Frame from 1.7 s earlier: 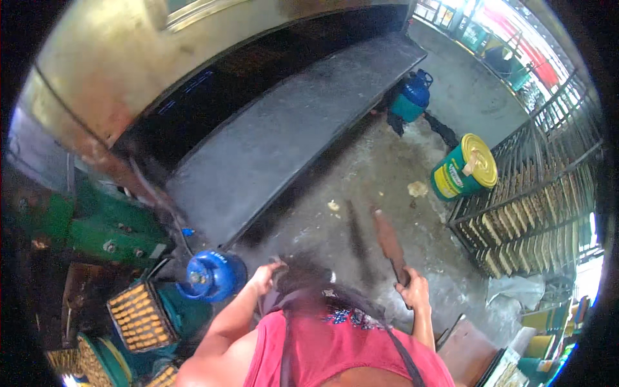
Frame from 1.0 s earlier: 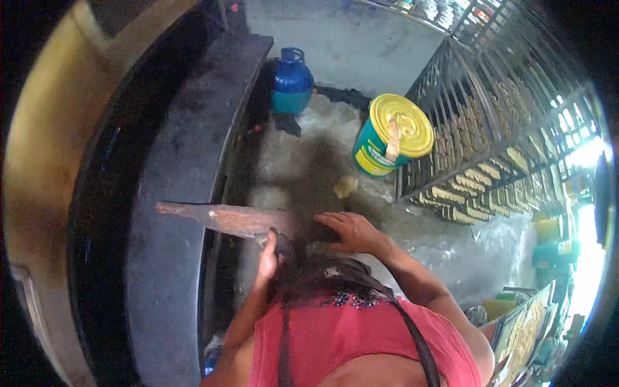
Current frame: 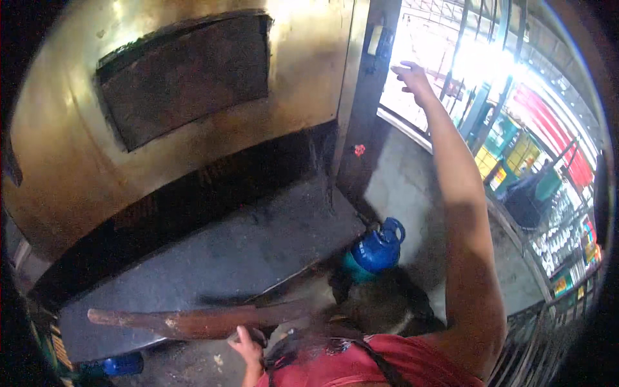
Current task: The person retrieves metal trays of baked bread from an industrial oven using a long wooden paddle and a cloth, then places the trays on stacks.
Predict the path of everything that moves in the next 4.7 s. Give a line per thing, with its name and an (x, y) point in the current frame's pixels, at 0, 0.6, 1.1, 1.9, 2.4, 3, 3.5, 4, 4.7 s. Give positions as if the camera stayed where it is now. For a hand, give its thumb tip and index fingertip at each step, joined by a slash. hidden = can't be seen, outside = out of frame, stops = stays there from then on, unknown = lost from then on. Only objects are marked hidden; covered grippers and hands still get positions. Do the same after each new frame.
long wooden paddle: (203, 322) (271, 362) (280, 356) (249, 359) (178, 252) (178, 230) (176, 232) (179, 230) (184, 231)
dark cloth: (257, 338) (317, 343) (322, 339) (289, 360) (203, 352) outside (87, 344) (106, 376) (105, 366)
left hand: (247, 330)/(234, 321) (295, 345)/(289, 348) (298, 345)/(296, 344) (266, 356)/(266, 354) (168, 355)/(187, 345) outside (75, 348)/(79, 335) (95, 378)/(97, 365) (90, 366)/(94, 354)
right hand: (391, 66)/(398, 63) (366, 52)/(380, 44) (364, 51)/(367, 51) (321, 176)/(317, 164) (234, 283)/(214, 260) (216, 253)/(204, 236) (214, 263)/(200, 243) (221, 263)/(209, 244) (233, 263)/(214, 244)

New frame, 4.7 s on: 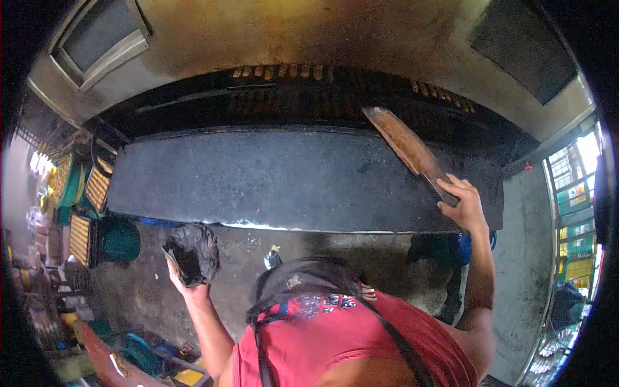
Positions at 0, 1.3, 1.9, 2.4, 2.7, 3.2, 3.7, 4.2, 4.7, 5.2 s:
long wooden paddle: (406, 145) (294, 125) (322, 281) (333, 250) (343, 233) (379, 270) (416, 337) (485, 354) (522, 295) (525, 273)
dark cloth: (192, 253) (221, 119) (222, 284) (248, 297) (276, 300) (281, 293) (287, 291) (397, 302) (412, 298) (505, 289)
metal tray of bread: (282, 73) (287, 90) (274, 189) (248, 183) (248, 195) (242, 211) (267, 230) stops
left hand: (165, 252)/(180, 234) (214, 101)/(229, 104) (214, 269)/(220, 260) (245, 292)/(240, 278) (266, 294)/(255, 282) (268, 291)/(261, 280) (284, 289)/(283, 281) (399, 303)/(399, 298) (415, 293)/(413, 290) (506, 290)/(504, 286)
right hand: (443, 207)/(440, 182) (306, 164)/(308, 141) (320, 311)/(337, 296) (347, 280)/(357, 258) (375, 271)/(377, 247) (419, 294)/(419, 276) (423, 369)/(433, 354) (462, 379)/(467, 378) (507, 328)/(515, 321) (525, 305)/(530, 294)

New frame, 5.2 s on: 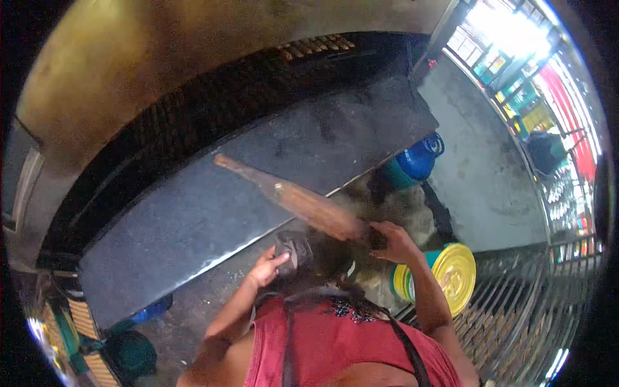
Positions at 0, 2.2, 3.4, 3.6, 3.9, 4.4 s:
long wooden paddle: (305, 204) (336, 253) (162, 154) (161, 155) (166, 197) (223, 295)
dark cloth: (293, 253) (377, 245) (176, 327) (166, 321) (156, 313) (178, 303)
metal tray of bread: hidden (215, 70) (146, 133) (145, 131) (138, 158) (157, 245)
left hand: (288, 257)/(288, 248) (361, 244)/(353, 251) (155, 332)/(166, 319) (139, 319)/(155, 307) (131, 294)/(153, 289) (160, 288)/(171, 283)

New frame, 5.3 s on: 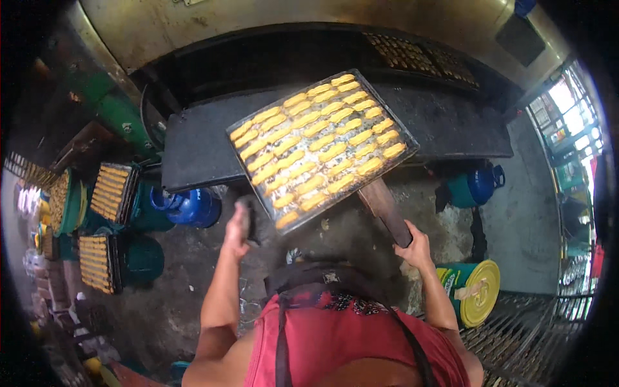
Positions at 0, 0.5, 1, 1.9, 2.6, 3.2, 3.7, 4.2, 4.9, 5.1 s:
long wooden paddle: (375, 193) (334, 108) (406, 138) (445, 133) (476, 183) (477, 179) (450, 196) (386, 134) (327, 92) (306, 106)
dark cloth: (253, 223) (272, 132) (259, 75) (462, 159) (486, 193) (487, 194) (463, 205) (401, 223) (238, 231) (230, 215)
metal tray of bread: (321, 150) (261, 85) (236, 66) (242, 50) stops
left hand: (242, 204)/(257, 204) (251, 122)/(252, 119) (244, 71)/(247, 71) (458, 152)/(448, 146) (481, 189)/(475, 188) (481, 188)/(477, 185) (455, 204)/(447, 200) (389, 224)/(383, 227) (222, 229)/(226, 227) (216, 209)/(222, 211)
right hand: (397, 245)/(406, 220) (386, 150)/(381, 121) (455, 194)/(455, 167) (542, 92)/(542, 90) (549, 69)/(549, 66) (549, 69)/(549, 64) (526, 92)/(524, 86) (429, 163)/(420, 144) (392, 114)/(383, 97) (362, 141)/(358, 120)

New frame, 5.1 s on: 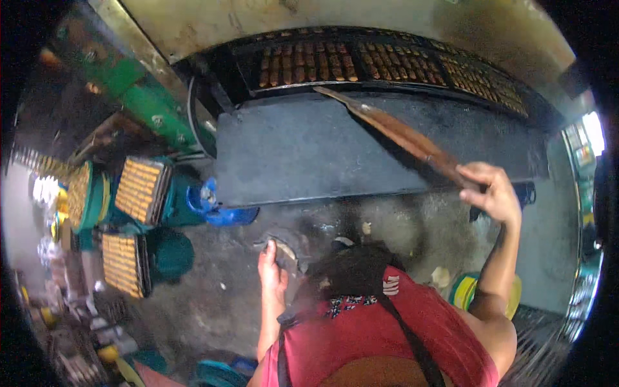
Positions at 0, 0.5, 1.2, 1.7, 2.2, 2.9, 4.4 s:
long wooden paddle: (401, 135) (326, 90) (351, 148) (407, 269) (283, 259) (248, 245) (498, 196)
dark cloth: (286, 249) (247, 257) (304, 233) (347, 272) (221, 308) (162, 197) (500, 251)
metal tray of bread: (306, 65) (313, 57) (322, 95) (348, 221) (169, 278) (130, 190) (206, 183)
left hand: (269, 243)/(274, 242) (222, 245)/(229, 244) (281, 223)/(305, 214) (338, 268)/(341, 263) (214, 306)/(213, 301) (158, 198)/(158, 197) (507, 240)/(501, 244)
right hand: (464, 196)/(461, 168) (326, 122)/(335, 110) (357, 189)/(364, 170) (415, 299)/(427, 275) (330, 294)/(320, 262) (290, 289)/(292, 257) (527, 249)/(531, 240)

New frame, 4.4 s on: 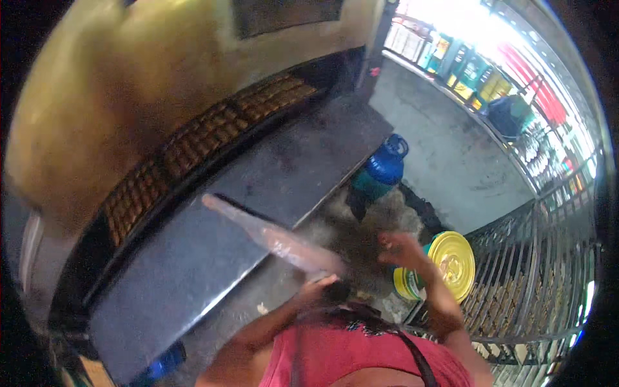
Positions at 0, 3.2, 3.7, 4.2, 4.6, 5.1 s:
long wooden paddle: (285, 245) (390, 299) (390, 295) (392, 302) stops
dark cloth: (336, 292) (384, 285) (383, 282) (384, 286) stops
left hand: (333, 277)/(338, 279) (380, 299)/(374, 290) stops

